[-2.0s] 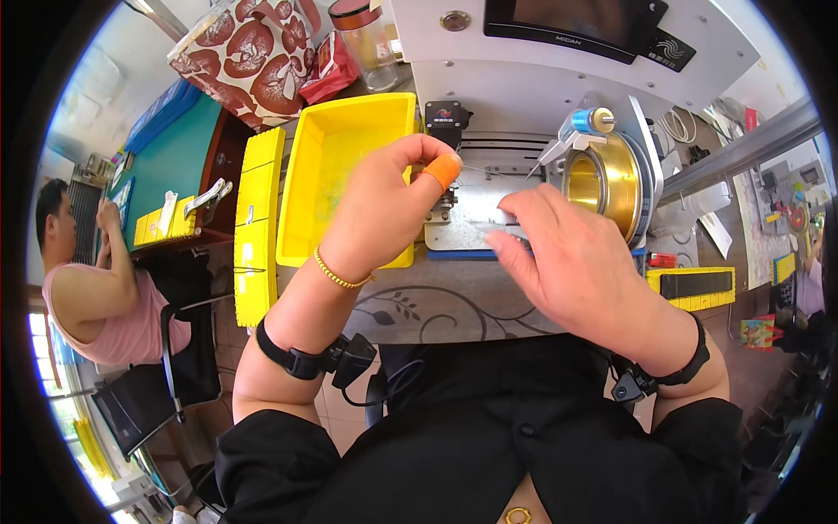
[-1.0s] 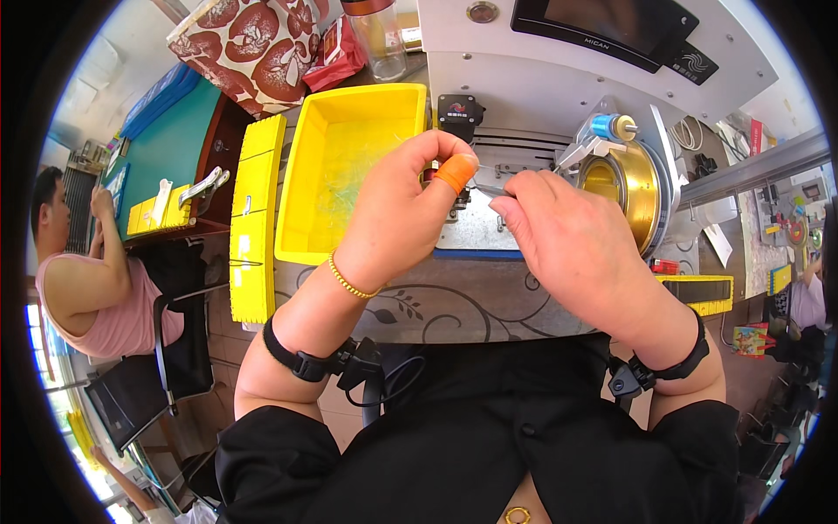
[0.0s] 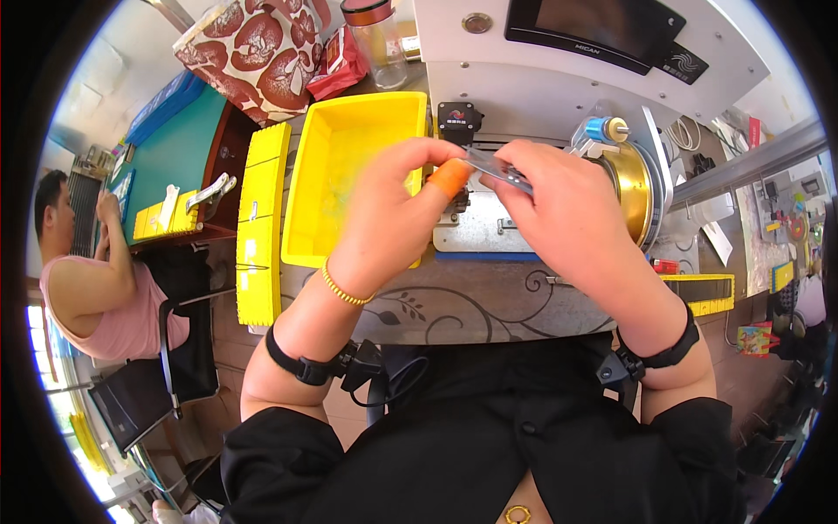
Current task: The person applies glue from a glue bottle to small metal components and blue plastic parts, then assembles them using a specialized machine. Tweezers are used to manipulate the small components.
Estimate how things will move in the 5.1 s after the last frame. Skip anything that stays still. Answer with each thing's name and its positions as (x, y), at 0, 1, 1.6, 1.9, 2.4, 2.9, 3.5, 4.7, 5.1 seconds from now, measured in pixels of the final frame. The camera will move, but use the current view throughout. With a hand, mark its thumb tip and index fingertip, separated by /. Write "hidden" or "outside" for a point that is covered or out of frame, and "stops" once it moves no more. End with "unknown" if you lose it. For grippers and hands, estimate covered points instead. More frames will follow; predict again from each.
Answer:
small grey metal snips (tweezer-like): (498, 169) (482, 283) stops
left hand: (457, 170)/(457, 169) (446, 230)/(448, 169) (494, 263)/(507, 183) (697, 297)/(700, 236) (694, 212)/(686, 198) (692, 216)/(686, 220) (673, 246)/(667, 250) (637, 323)/(644, 298) (675, 339)/(715, 305)
right hand: (501, 181)/(512, 162) (494, 202)/(501, 189) (651, 258)/(662, 247) (742, 207)/(737, 191) (738, 187)/(730, 177) (735, 190)/(726, 178) (743, 188)/(739, 183) (738, 228)/(739, 223) (760, 456)/(765, 449)

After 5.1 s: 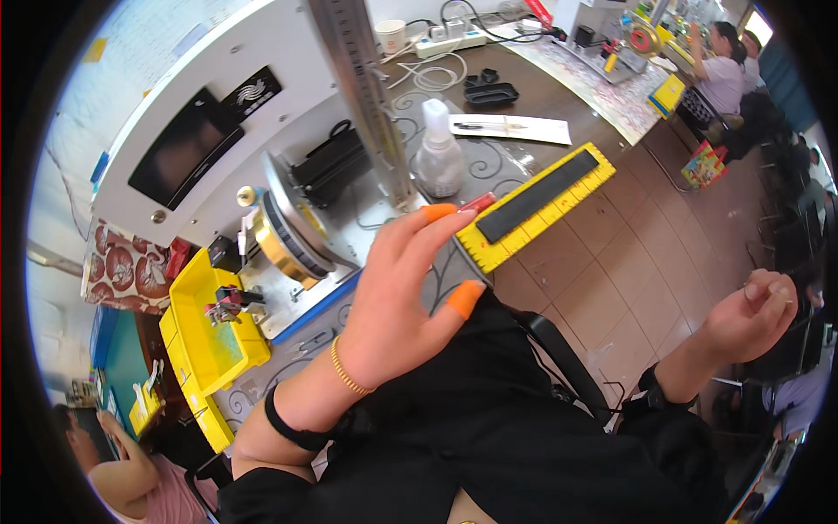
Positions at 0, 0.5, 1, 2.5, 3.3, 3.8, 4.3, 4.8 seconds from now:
left hand: (470, 283)/(475, 217) (542, 255)/(559, 210) (543, 248)/(563, 213) (494, 272)/(492, 220) (532, 250)/(558, 213) (514, 315)/(543, 281) (510, 305)/(522, 287) (405, 136)/(452, 133)
right hand: (764, 290)/(765, 277) (564, 224)/(570, 224) (559, 224)/(567, 225) (530, 252)/(536, 250) (751, 492)/(744, 488) unknown

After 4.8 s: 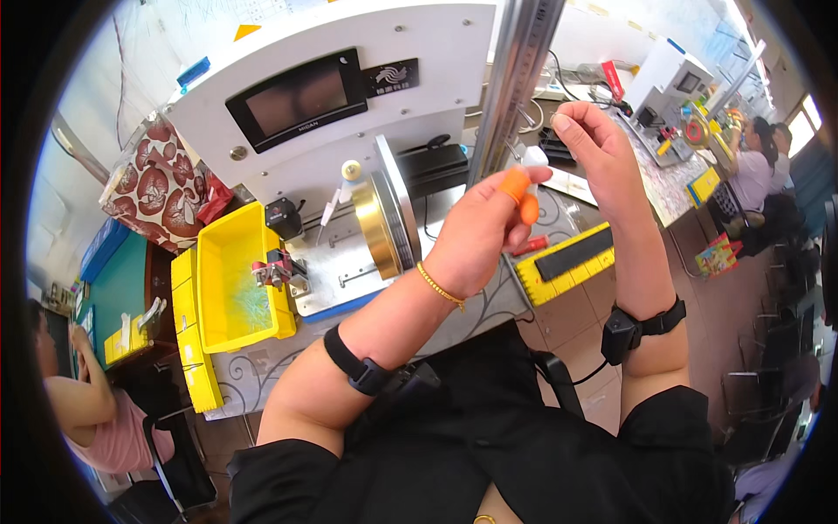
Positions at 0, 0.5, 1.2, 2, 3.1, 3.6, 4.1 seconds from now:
left hand: (519, 171)/(550, 181) (509, 200)/(522, 205) (479, 261)/(490, 273) (361, 283)/(364, 257) (334, 295)/(329, 290) (309, 305)/(303, 302) (314, 292)/(306, 273)
right hand: (558, 122)/(555, 125) (533, 121)/(532, 124) (528, 157)/(527, 160) (431, 230)/(427, 230) (368, 318)/(346, 287) (316, 269)/(312, 261) (312, 277)/(312, 269)

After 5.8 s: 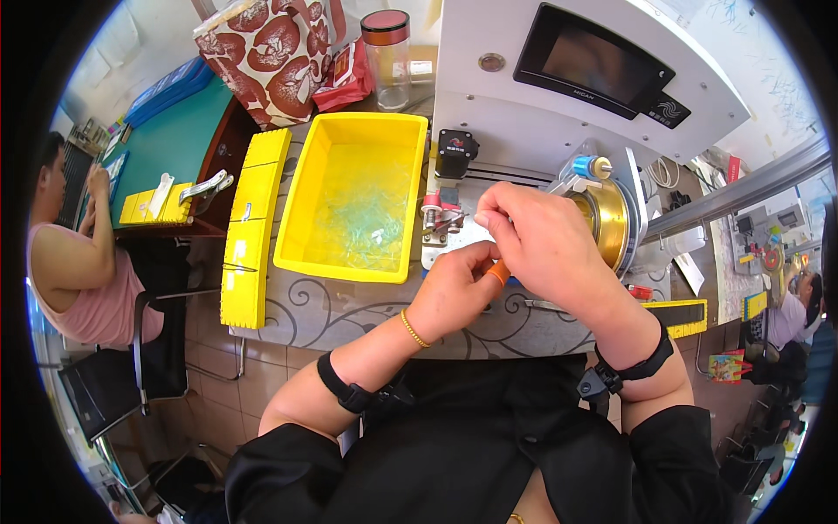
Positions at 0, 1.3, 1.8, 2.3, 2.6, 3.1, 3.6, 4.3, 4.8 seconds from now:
left hand: (503, 271)/(505, 264) (515, 224)/(522, 220) (514, 238)/(525, 241) (507, 211)/(512, 208) (492, 212)/(507, 207) (457, 236)/(474, 233) (446, 228)/(445, 235) (423, 223)/(419, 219) (394, 226)/(400, 214)
right hand: (487, 215)/(494, 214) (522, 211)/(524, 199) (542, 256)/(548, 249) (546, 225)/(546, 203) (524, 214)/(525, 206) (506, 266)/(502, 250) (539, 333)/(538, 330) (533, 321)/(534, 318) (520, 322)/(524, 317)

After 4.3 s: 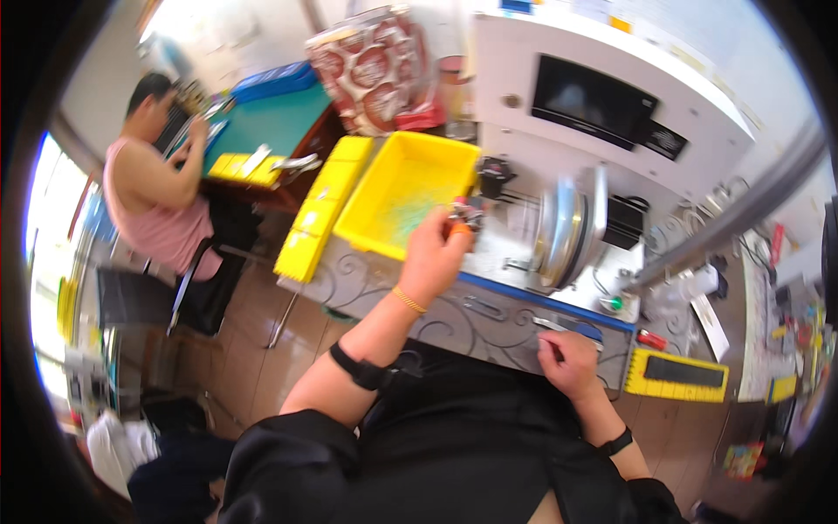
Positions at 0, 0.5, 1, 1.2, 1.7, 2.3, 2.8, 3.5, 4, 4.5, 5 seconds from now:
white glue bottle with needle tip: hidden (703, 283) (703, 283) (703, 283) (703, 283) (703, 283) (699, 281) (734, 311) (633, 225) (554, 145) (559, 141)
left hand: (462, 230)/(460, 227) (437, 226)/(445, 219) (436, 221)/(437, 221) (444, 219)/(444, 230) (444, 216)/(444, 223) (420, 218)/(427, 198) (432, 229)/(437, 226) (430, 235)/(433, 234) (472, 261)/(473, 251) (478, 265)/(475, 254) (482, 264)/(480, 252)
right hand: (543, 342)/(544, 339) (530, 339)/(535, 335) (525, 334)/(529, 332) (520, 329)/(524, 328) (517, 330)/(523, 328) (556, 344)/(557, 341) (684, 295)/(703, 286) (719, 311)/(726, 300) (645, 251)/(638, 218) (553, 164)/(565, 146) (561, 157)/(577, 139)

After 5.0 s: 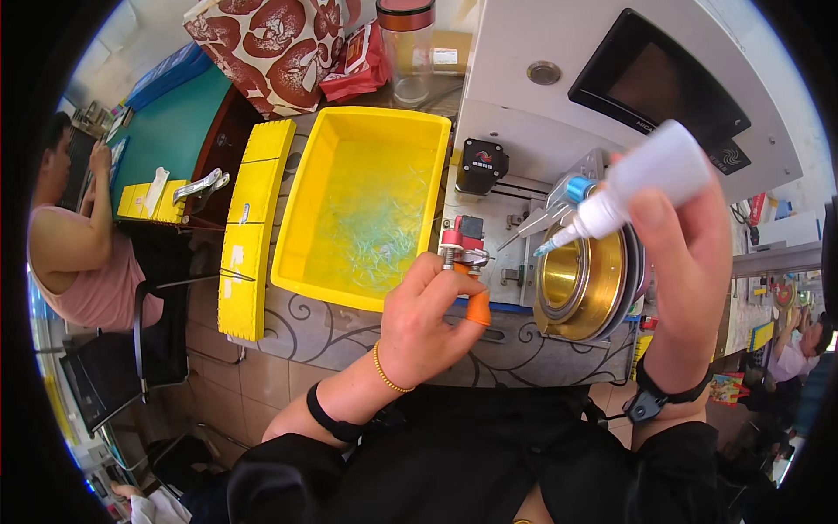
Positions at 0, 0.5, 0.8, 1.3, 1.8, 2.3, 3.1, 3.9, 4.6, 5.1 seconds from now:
white glue bottle with needle tip: (642, 181) (593, 164) (602, 186) (601, 240) (602, 239) (601, 239) (619, 235) (673, 284) (722, 278) (709, 278)
left hand: (477, 294)/(476, 287) (472, 295)/(473, 291) (474, 295)/(473, 288) (478, 294)/(477, 286) (473, 295)/(474, 290) (478, 294)/(477, 286) (475, 292)/(475, 286) (465, 285)/(467, 283) (436, 279)/(434, 279) (448, 288)/(447, 278)
right hand: (634, 201)/(633, 147) (593, 179)/(583, 142) (588, 206)/(592, 156) (562, 283)/(602, 211) (563, 275)/(603, 208) (561, 278)/(602, 209) (593, 254)/(628, 204) (650, 301)/(682, 250) (720, 283)/(737, 276) (559, 350)/(567, 335)

